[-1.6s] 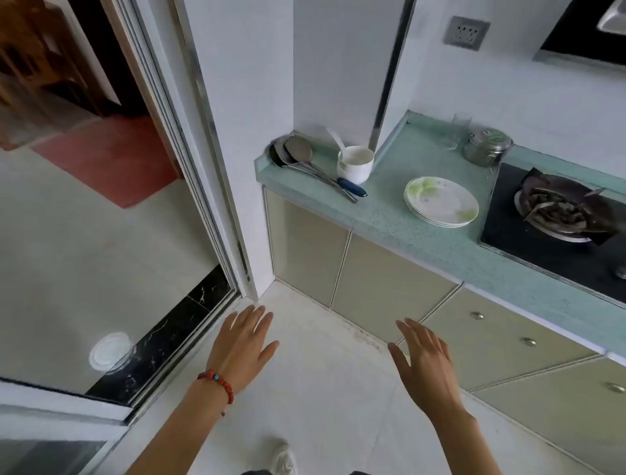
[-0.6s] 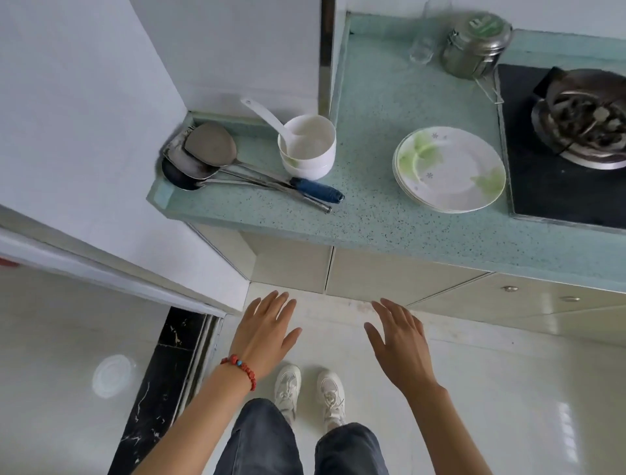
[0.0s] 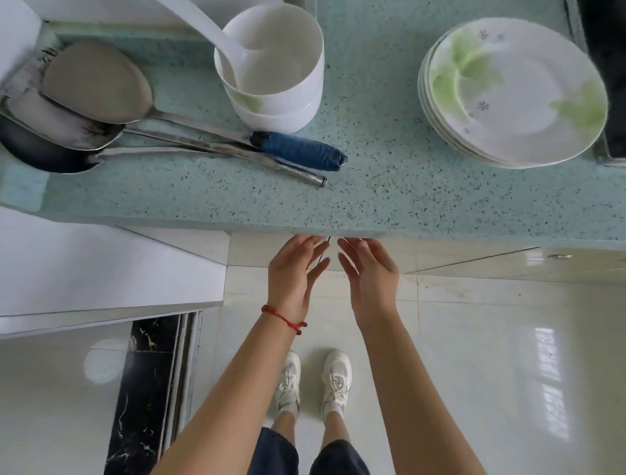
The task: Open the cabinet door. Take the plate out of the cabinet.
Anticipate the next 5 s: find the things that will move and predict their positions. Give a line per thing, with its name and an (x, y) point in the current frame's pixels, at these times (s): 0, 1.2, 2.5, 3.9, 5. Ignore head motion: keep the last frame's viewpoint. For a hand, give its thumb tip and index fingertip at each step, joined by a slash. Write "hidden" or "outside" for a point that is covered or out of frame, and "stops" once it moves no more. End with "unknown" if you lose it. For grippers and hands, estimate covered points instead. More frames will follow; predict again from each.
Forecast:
left-hinged olive cabinet door: (264, 247) (208, 274) (175, 310) (129, 281) (129, 281)
right-hinged olive cabinet door: (411, 255) (440, 284) (467, 321) (487, 316) (487, 316)
left hand: (312, 244)/(320, 234) (275, 357)/(273, 363) (120, 472)/(113, 449) (331, 343)/(321, 319) (327, 238)/(320, 228)
right hand: (358, 244)/(351, 238) (382, 361)/(386, 379) outside/(516, 466) (404, 346)/(413, 326) (366, 232)/(372, 228)

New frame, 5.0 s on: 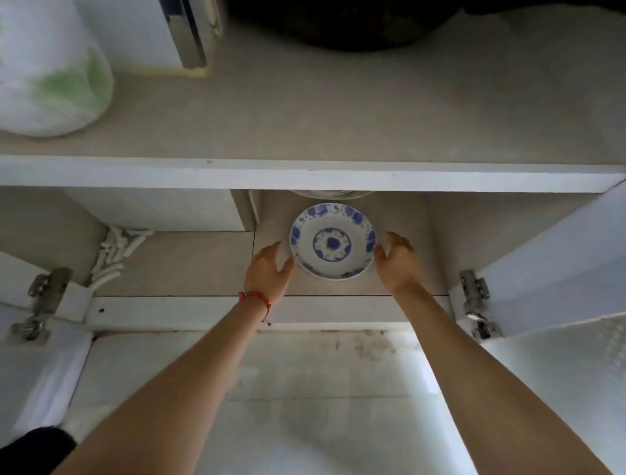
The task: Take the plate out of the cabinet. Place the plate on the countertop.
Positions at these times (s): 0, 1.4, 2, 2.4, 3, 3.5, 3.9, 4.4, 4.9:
blue and white floral plate: (333, 241) (347, 327) hidden hidden hidden hidden hidden hidden hidden
left hand: (294, 258)/(280, 242) (282, 343)/(280, 311) unknown
right hand: (374, 242)/(383, 236) (416, 333)/(420, 313) outside unknown

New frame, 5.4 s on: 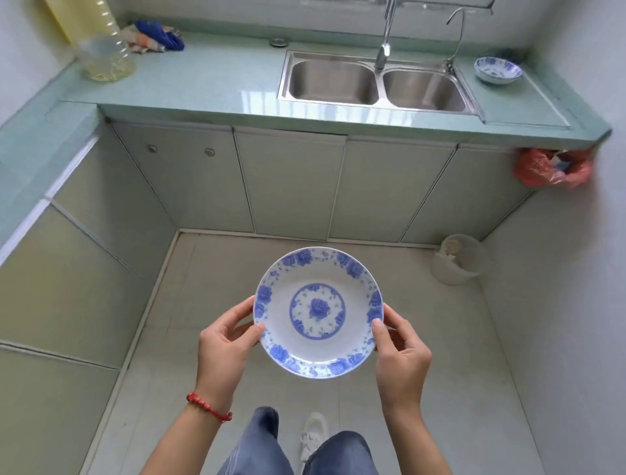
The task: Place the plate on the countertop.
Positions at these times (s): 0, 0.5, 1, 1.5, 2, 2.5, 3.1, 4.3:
blue and white floral plate: (318, 311) (318, 187) (284, 120) (224, 102) (162, 93) (152, 68) (200, 63) (221, 60)
left hand: (264, 325)/(261, 297) (280, 198)/(278, 175) (254, 137)/(250, 113) (206, 128)/(191, 106) (143, 116)/(127, 92) (127, 84)/(116, 58) (176, 71)/(172, 52) (200, 63)/(198, 58)
right hand: (375, 319)/(380, 303) (359, 194)/(361, 176) (319, 121)/(316, 105) (249, 92)/(243, 78) (191, 85)/(183, 75) (184, 69)/(180, 57) (226, 68)/(227, 59) (241, 61)/(245, 62)

